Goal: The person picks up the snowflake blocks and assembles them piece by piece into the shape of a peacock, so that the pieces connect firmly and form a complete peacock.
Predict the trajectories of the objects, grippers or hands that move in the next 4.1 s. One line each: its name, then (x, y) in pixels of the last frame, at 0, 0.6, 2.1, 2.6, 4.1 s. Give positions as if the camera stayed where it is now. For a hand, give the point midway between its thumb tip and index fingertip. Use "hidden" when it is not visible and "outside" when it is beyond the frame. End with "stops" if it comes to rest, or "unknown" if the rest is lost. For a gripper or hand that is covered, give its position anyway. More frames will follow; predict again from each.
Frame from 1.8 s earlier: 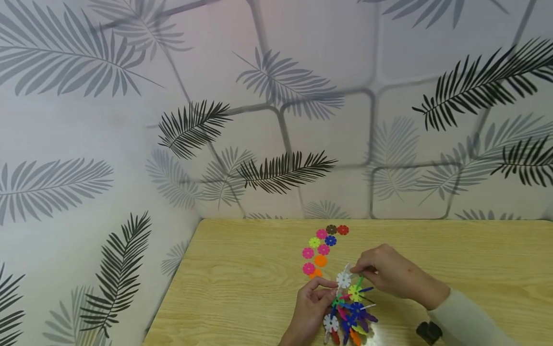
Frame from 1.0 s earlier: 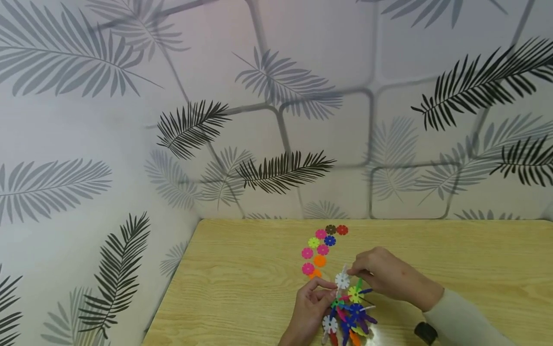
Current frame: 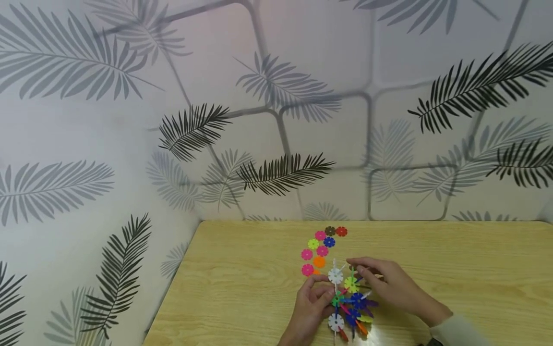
multicolored snowflake block assembly: (350, 303) (353, 301) (375, 308) (366, 314) (366, 314)
left hand: (330, 274) (332, 274) (351, 316) (347, 327) (307, 260)
right hand: (347, 257) (358, 263) (377, 268) (378, 267) (321, 258)

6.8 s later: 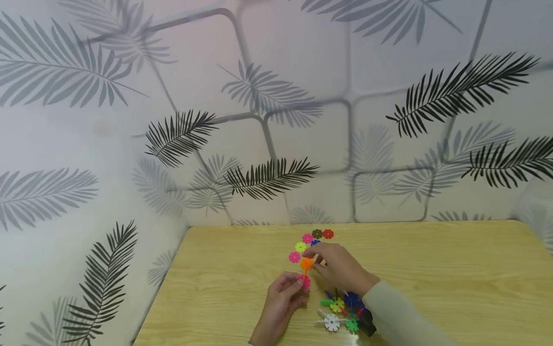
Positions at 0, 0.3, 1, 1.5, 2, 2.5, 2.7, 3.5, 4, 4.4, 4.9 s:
orange snowflake block: (307, 263) (309, 265) (314, 275) (316, 284) (314, 288) (315, 290) stops
right hand: (307, 255) (307, 261) (311, 268) (317, 279) (316, 284) (316, 285) (317, 285) (314, 287) (315, 285) (313, 277) (322, 233)

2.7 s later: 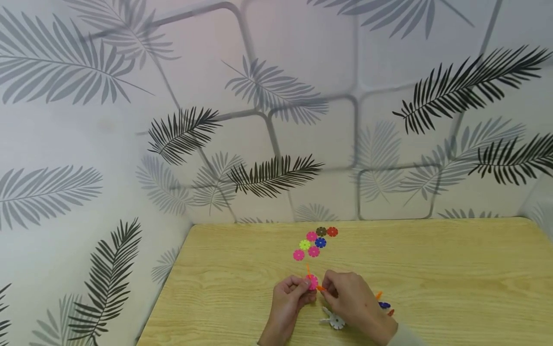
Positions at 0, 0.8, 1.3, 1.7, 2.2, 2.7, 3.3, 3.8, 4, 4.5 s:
red snowflake block: (332, 232) (332, 232) (332, 232) (332, 232) (332, 232) (333, 231) (334, 243) (342, 244) (337, 261) (332, 286)
right hand: (321, 283) (319, 285) (319, 283) (317, 276) (326, 231) (329, 229) (333, 239) (337, 243) (333, 257) (329, 279)

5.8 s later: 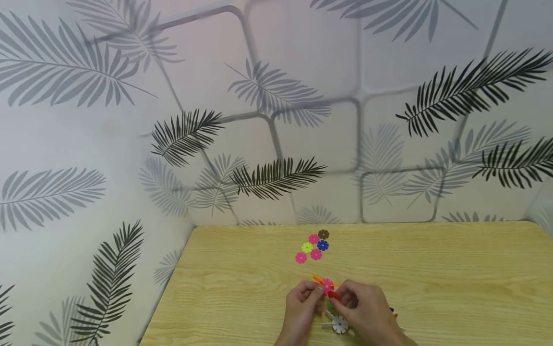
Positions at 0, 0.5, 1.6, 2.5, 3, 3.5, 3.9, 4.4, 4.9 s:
orange snowflake block: (336, 285) (338, 283) (335, 279) (344, 297) (332, 301) stops
blue snowflake block: (322, 245) (322, 245) (322, 245) (322, 245) (322, 245) (322, 245) (322, 245) (326, 249) (331, 255)
right hand: (329, 291) (330, 294) (331, 288) (330, 283) (336, 260) (324, 238) (320, 239) (324, 245) (328, 247)

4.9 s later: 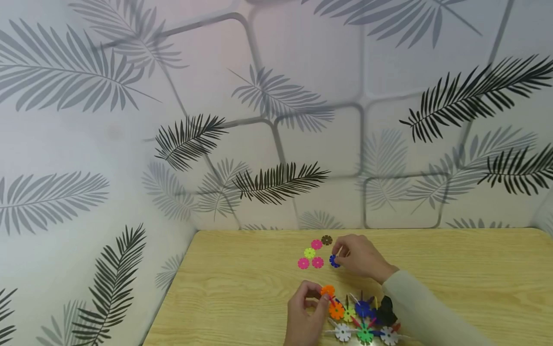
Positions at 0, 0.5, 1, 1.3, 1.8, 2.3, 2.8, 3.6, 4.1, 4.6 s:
pink snowflake block: (332, 301) (334, 301) (336, 302) hidden hidden hidden hidden (320, 296) stops
orange snowflake block: (336, 310) (338, 309) (340, 310) (341, 312) (341, 308) (342, 310) (343, 311) (323, 303) stops
blue snowflake block: (334, 260) (344, 273) (346, 286) (344, 290) (345, 292) (346, 295) (345, 296) (331, 286) stops
left hand: (325, 282) (327, 283) (330, 285) (330, 287) (329, 286) (331, 287) (332, 291) (318, 279) stops
right hand: (330, 253) (340, 264) (341, 274) (341, 279) (343, 279) (343, 280) (341, 282) (336, 261) (347, 272) (352, 293)

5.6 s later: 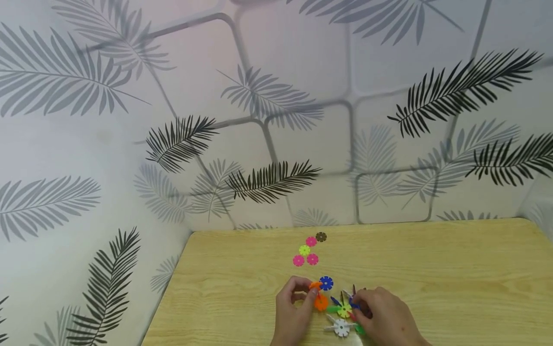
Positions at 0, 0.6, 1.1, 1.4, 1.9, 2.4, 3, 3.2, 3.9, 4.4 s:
multicolored snowflake block assembly: (348, 314) (359, 301) (368, 287) (373, 292) (369, 295) (366, 302) (365, 302) (364, 301) (357, 302) (353, 312)
pink snowflake block: (318, 293) (314, 293) (326, 297) (337, 305) (343, 307) (345, 311) (347, 312) (344, 314) (343, 320) (353, 333)
orange snowflake block: (315, 285) (311, 283) (322, 288) (333, 293) (339, 298) (342, 300) (342, 301) (341, 300) (332, 287) (329, 303)
orange snowflake block: (321, 303) (318, 302) (328, 306) (340, 314) (345, 320) (347, 325) (349, 326) (348, 327) (350, 333) (363, 342)
blue snowflake block: (326, 283) (322, 280) (334, 285) (345, 290) (352, 296) (354, 300) (355, 301) (354, 300) (343, 293) (340, 309)
left hand: (315, 277) (310, 274) (320, 278) (329, 283) (334, 287) (337, 290) (338, 292) (337, 291) (336, 287) (315, 275)
right hand: (346, 300) (360, 290) (369, 274) (374, 276) (370, 278) (367, 283) (368, 287) (366, 286) (370, 274) (364, 274)

